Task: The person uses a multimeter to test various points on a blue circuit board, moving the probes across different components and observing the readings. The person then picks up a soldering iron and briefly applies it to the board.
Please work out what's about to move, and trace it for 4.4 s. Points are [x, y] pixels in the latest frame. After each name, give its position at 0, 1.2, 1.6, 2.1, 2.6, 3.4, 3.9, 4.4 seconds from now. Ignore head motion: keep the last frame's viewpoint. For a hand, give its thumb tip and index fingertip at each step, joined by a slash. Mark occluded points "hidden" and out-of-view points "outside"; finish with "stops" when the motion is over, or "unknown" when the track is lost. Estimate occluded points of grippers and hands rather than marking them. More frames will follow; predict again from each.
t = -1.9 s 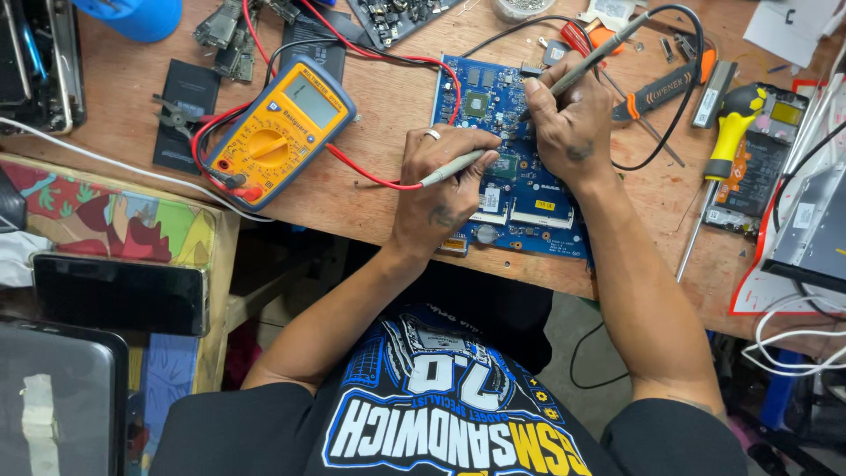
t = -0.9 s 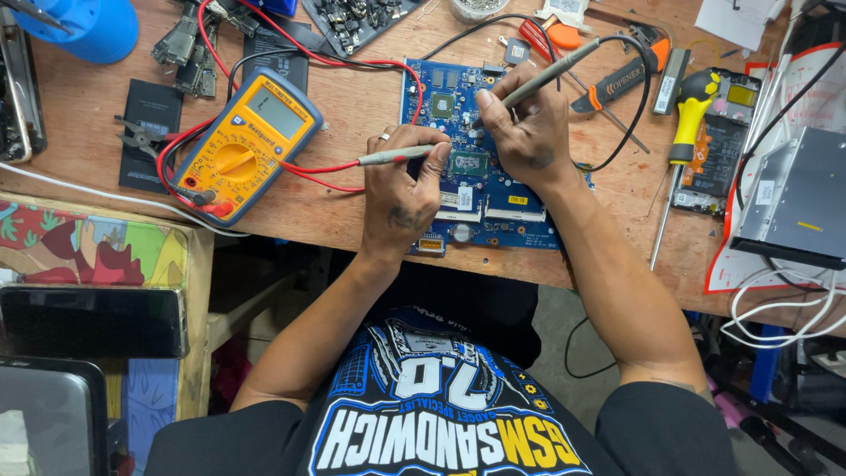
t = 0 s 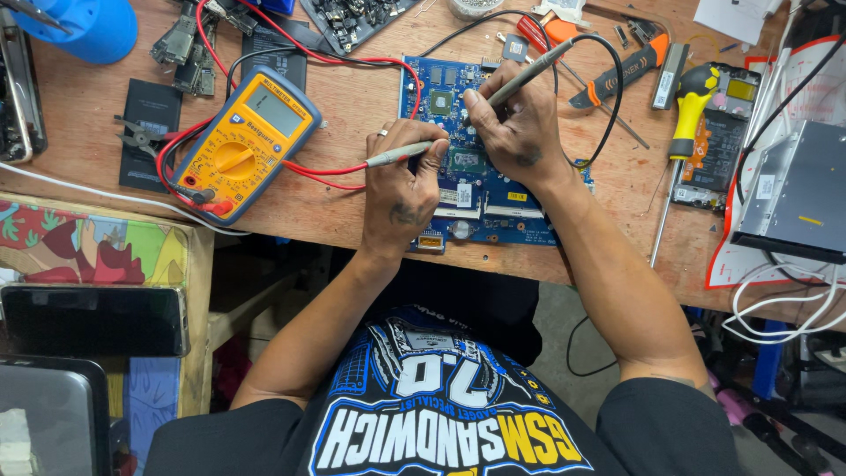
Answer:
grey multimeter probe with red lead: [400, 153] [399, 147] [389, 137] [381, 140] [338, 111] [433, 137] [433, 135] [428, 149]
grey multimeter probe with black lead: [526, 74] [522, 76] [526, 73] [565, 62] [597, 34] [565, 146] [553, 131] [547, 137]
left hand: [446, 139]/[445, 140] [449, 138]/[443, 139] [443, 132]/[435, 131] [437, 133]/[432, 130] [393, 147]/[388, 127] [455, 213]/[436, 188] [449, 202]/[426, 176] [447, 204]/[426, 178]
right hand: [467, 95]/[483, 106] [461, 98]/[480, 108] [464, 95]/[481, 105] [506, 66]/[504, 78] [597, 39]/[582, 44] [567, 171]/[583, 162] [558, 158]/[573, 156] [554, 164]/[570, 160]

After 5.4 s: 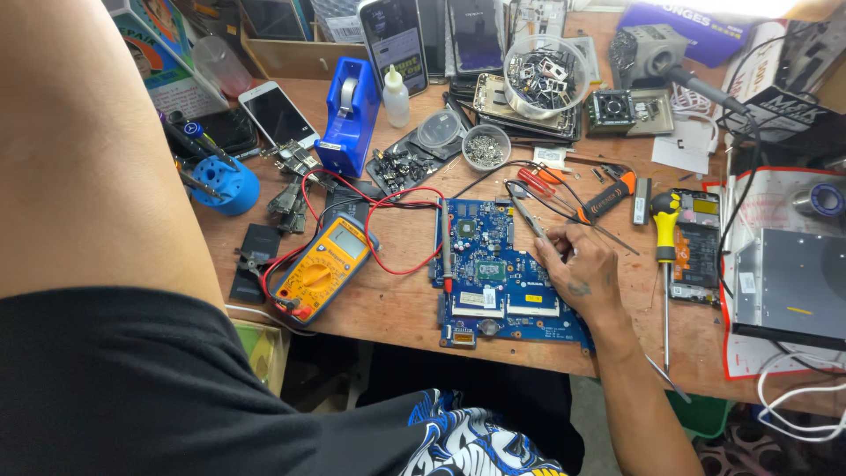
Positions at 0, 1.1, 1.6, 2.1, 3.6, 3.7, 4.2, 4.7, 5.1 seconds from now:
grey multimeter probe with black lead: [531, 222] [524, 214] [524, 229] [513, 228] [578, 212] [573, 211] [559, 213] [551, 221] [551, 221]
black hot-air soldering tool: hidden hidden [438, 223] [462, 218] [388, 210] stops
right hand: [539, 242]/[551, 236] [530, 230]/[543, 226] [529, 242]/[542, 238] [492, 275]/[493, 245] [575, 204]/[579, 205] [568, 205]/[576, 201] [554, 214]/[561, 199] [669, 194]/[669, 198] [641, 321]/[645, 312]

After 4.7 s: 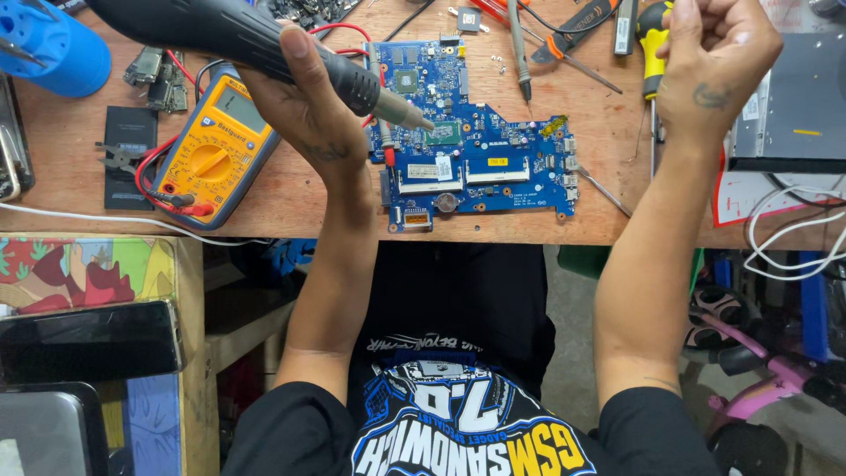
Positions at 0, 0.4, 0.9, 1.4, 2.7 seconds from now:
black hot-air soldering tool: [271, 50] [279, 48] [321, 50] [296, 55] [342, 62]
thin metal tweezers: [607, 194] [607, 194] [628, 201] [628, 215] [628, 215]
left hand: [297, 54]/[272, 14] [308, 56]/[297, 24] [348, 59]/[330, 35] [318, 55]/[294, 25] [374, 65]/[361, 56]
right hand: [672, 4]/[671, 11] [614, 185]/[619, 174] [608, 169]/[616, 161] [584, 128]/[598, 120] [466, 86]/[476, 85]

